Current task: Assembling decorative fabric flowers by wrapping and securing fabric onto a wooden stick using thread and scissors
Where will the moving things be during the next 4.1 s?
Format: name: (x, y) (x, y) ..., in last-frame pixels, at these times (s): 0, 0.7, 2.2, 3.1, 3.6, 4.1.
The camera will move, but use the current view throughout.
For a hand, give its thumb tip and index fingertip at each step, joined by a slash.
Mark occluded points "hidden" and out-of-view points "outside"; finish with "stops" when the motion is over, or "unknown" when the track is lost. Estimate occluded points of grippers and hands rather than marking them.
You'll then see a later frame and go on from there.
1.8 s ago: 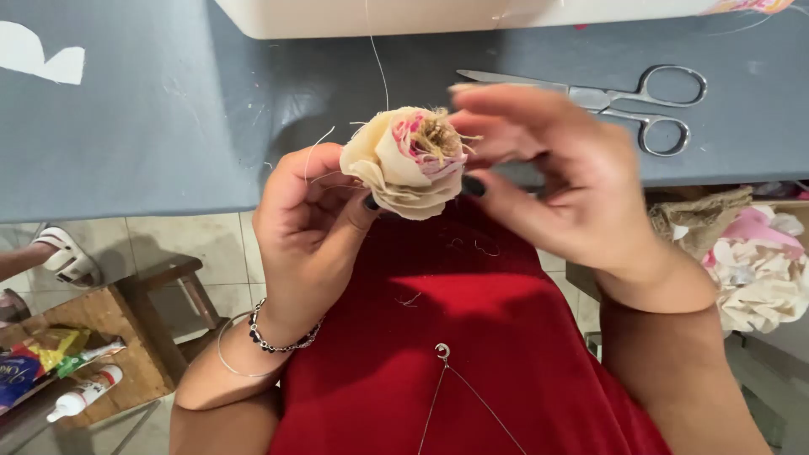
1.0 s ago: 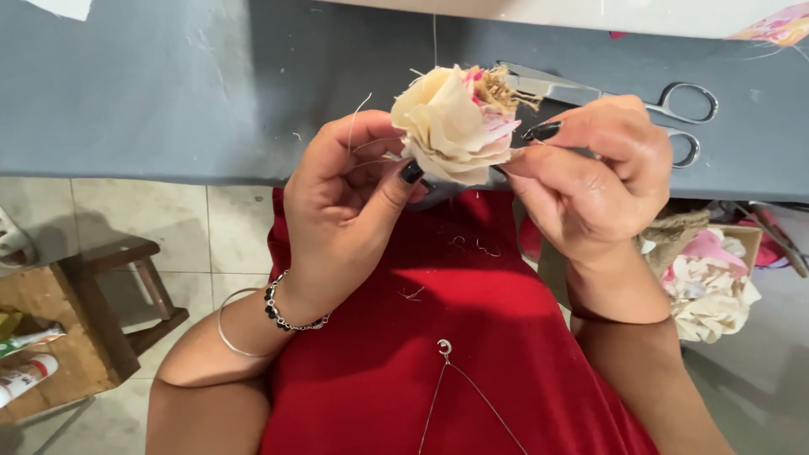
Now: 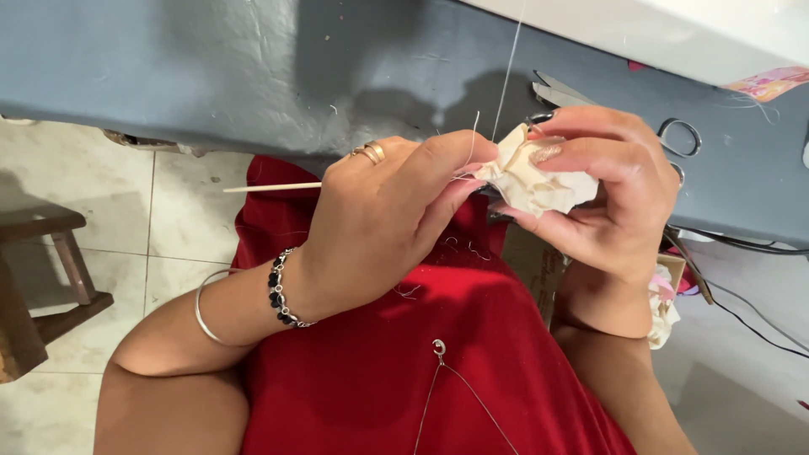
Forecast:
cream and pink fabric flower on a wooden stick: (533, 174) (519, 186) (508, 189) (521, 185) (510, 209) (491, 204)
left hand: (472, 168)/(481, 151) (454, 171)/(454, 180) (376, 115)/(385, 81) (458, 171)/(483, 148) (449, 185)/(457, 184) (411, 192)/(413, 217)
right hand: (498, 203)/(552, 161) (489, 230)/(538, 166) (496, 204)/(516, 186) (511, 223)/(527, 172) (509, 223)/(504, 188) (469, 229)/(480, 246)

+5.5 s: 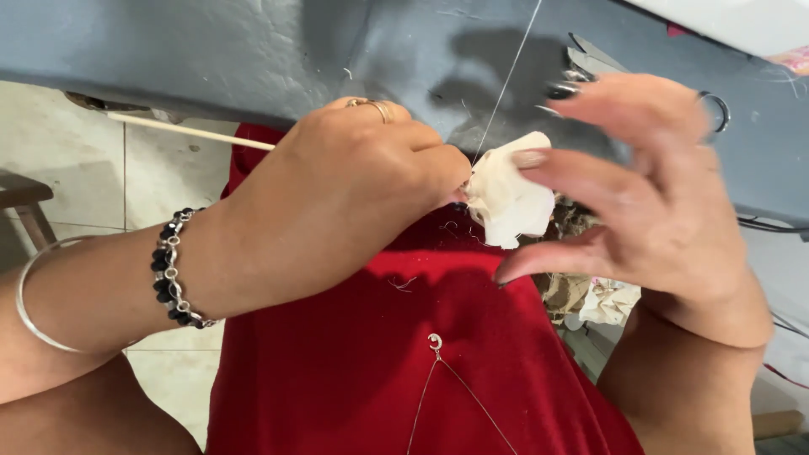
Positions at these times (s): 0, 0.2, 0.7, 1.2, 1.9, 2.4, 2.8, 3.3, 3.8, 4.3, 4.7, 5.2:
cream and pink fabric flower on a wooden stick: (508, 192) (507, 208) (503, 201) (512, 188) (489, 159) (502, 141) (495, 136) (499, 126) (508, 162) (523, 225) (517, 205) (527, 191)
left hand: (435, 180)/(401, 204) (420, 171)/(397, 210) (419, 180)/(390, 207) (425, 158)/(447, 156) (350, 149)/(379, 179) (411, 118)/(434, 121) (392, 101)/(382, 172) (410, 98)/(372, 136) (378, 135)/(385, 208) (452, 219)/(433, 251) (469, 218)/(434, 243) (463, 214)/(454, 216)
right hand: (505, 275)/(531, 158) (523, 241)/(506, 170) (518, 225)/(499, 176) (516, 215)/(496, 166) (507, 190)/(500, 159) (503, 175)/(504, 111) (519, 153)/(491, 133) (508, 153)/(508, 106) (515, 200)/(500, 128) (521, 296)/(584, 195) (509, 222)/(547, 212) (515, 241)/(562, 238)

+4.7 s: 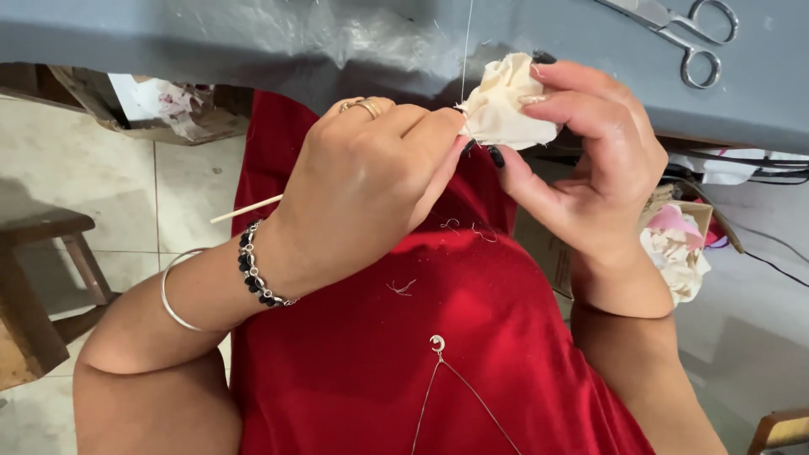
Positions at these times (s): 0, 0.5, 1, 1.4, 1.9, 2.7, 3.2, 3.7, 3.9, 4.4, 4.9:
cream and pink fabric flower on a wooden stick: (506, 106) (513, 84) (513, 81) (508, 80) (509, 84) (511, 77) (505, 100) (493, 121) (490, 132) (483, 144) (457, 144)
left hand: (458, 129)/(423, 159) (449, 120)/(441, 129) (447, 115)/(440, 131) (444, 106)/(423, 135) (446, 105)/(419, 140) (442, 100)/(429, 127) (469, 124)/(428, 127) (442, 125)/(402, 150) (447, 129)/(409, 154) (424, 144)/(395, 164) (380, 136)/(357, 170)
right hand: (503, 133)/(538, 107) (510, 150)/(561, 140) (508, 127)/(519, 129) (497, 161)/(517, 154) (497, 158)/(504, 153) (486, 131)/(495, 124) (477, 124)/(516, 78) (470, 197)/(518, 103) (471, 155)/(496, 128) (489, 150)/(487, 163) (478, 165)/(474, 125)

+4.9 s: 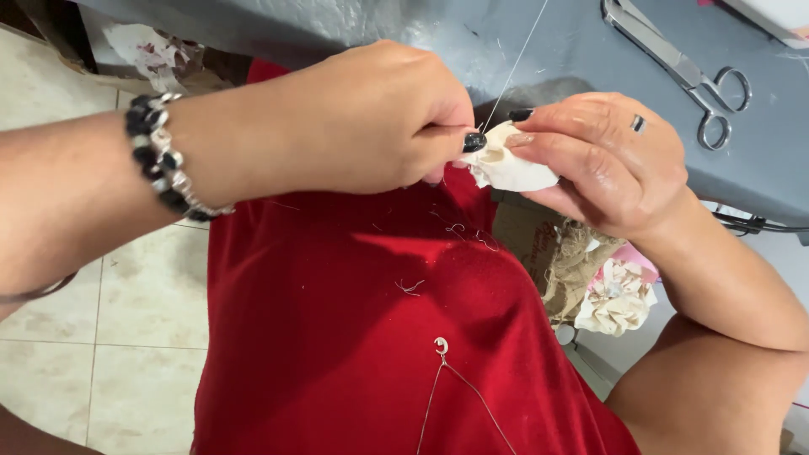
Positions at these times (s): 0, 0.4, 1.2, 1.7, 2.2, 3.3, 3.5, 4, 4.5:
cream and pink fabric flower on a wooden stick: (508, 159) (500, 158) (512, 156) (527, 137) (531, 145) (556, 121) (551, 124) (557, 128) (545, 151)
left hand: (427, 137)/(401, 168) (444, 194)/(438, 156) (467, 159)/(482, 149) (458, 124)/(475, 145) (491, 147)/(508, 118) (491, 101)/(527, 111) (497, 100)/(521, 110) (518, 120)/(535, 102) (503, 153)/(524, 146)
right hand: (522, 184)/(524, 143) (527, 178)/(518, 146) (518, 180)/(529, 134) (527, 162)/(522, 114) (534, 173)/(554, 145) (552, 142)/(544, 92) (519, 183)/(575, 125) (551, 147)/(568, 119) (541, 167)/(532, 138)

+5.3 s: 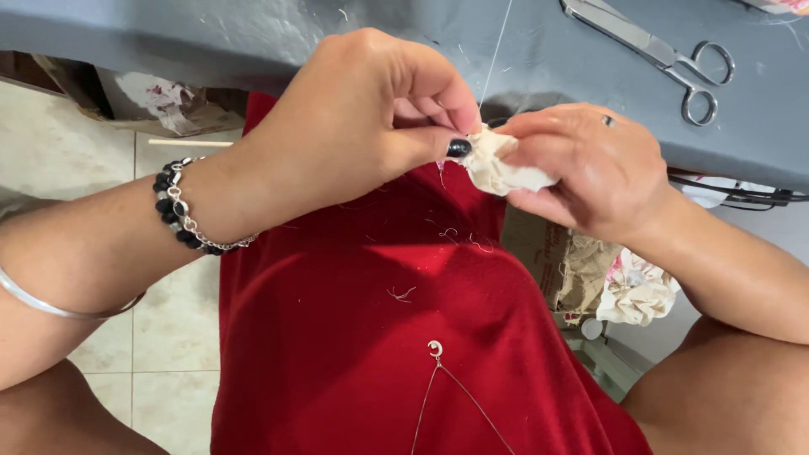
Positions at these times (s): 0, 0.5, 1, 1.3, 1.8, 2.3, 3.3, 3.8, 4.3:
cream and pink fabric flower on a wooden stick: (499, 162) (505, 171) (496, 174) (491, 169) (491, 162) (491, 169) (487, 158) (501, 149) (529, 152)
left hand: (439, 134)/(466, 144) (451, 154)/(466, 176) (452, 157)/(438, 183) (435, 146)/(460, 160) (436, 151)/(463, 157) (421, 146)/(458, 157) (425, 153)/(437, 160) (439, 144)/(439, 161) (455, 165)/(477, 162)
right hand: (509, 197)/(508, 151) (505, 190)/(495, 150) (481, 239)/(513, 192) (500, 190)/(511, 163) (502, 167)/(496, 139) (498, 192)/(501, 158) (502, 184)/(518, 148) (516, 152)/(523, 133) (705, 106)/(700, 58)

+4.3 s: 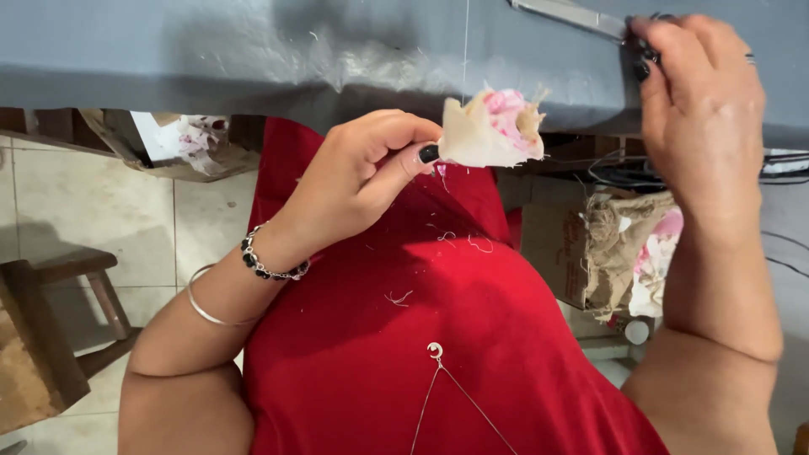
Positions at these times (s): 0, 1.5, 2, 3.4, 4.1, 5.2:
cream and pink fabric flower on a wooden stick: (488, 130) (287, 88) (299, 85) (443, 188) (422, 208) (412, 152)
metal scissors: (613, 25) (443, 167) (459, 195) (574, 57) stops
left hand: (423, 150)/(444, 146) (325, 136)/(337, 154) (329, 139)/(337, 154) (401, 184)/(405, 174) (407, 202)/(401, 184) (398, 173)/(391, 153)
right hand: (661, 70)/(644, 26) (526, 230)/(487, 250) (516, 253)/(506, 263) (418, 224)/(443, 153) (433, 216)/(424, 195) (431, 197)/(444, 194)

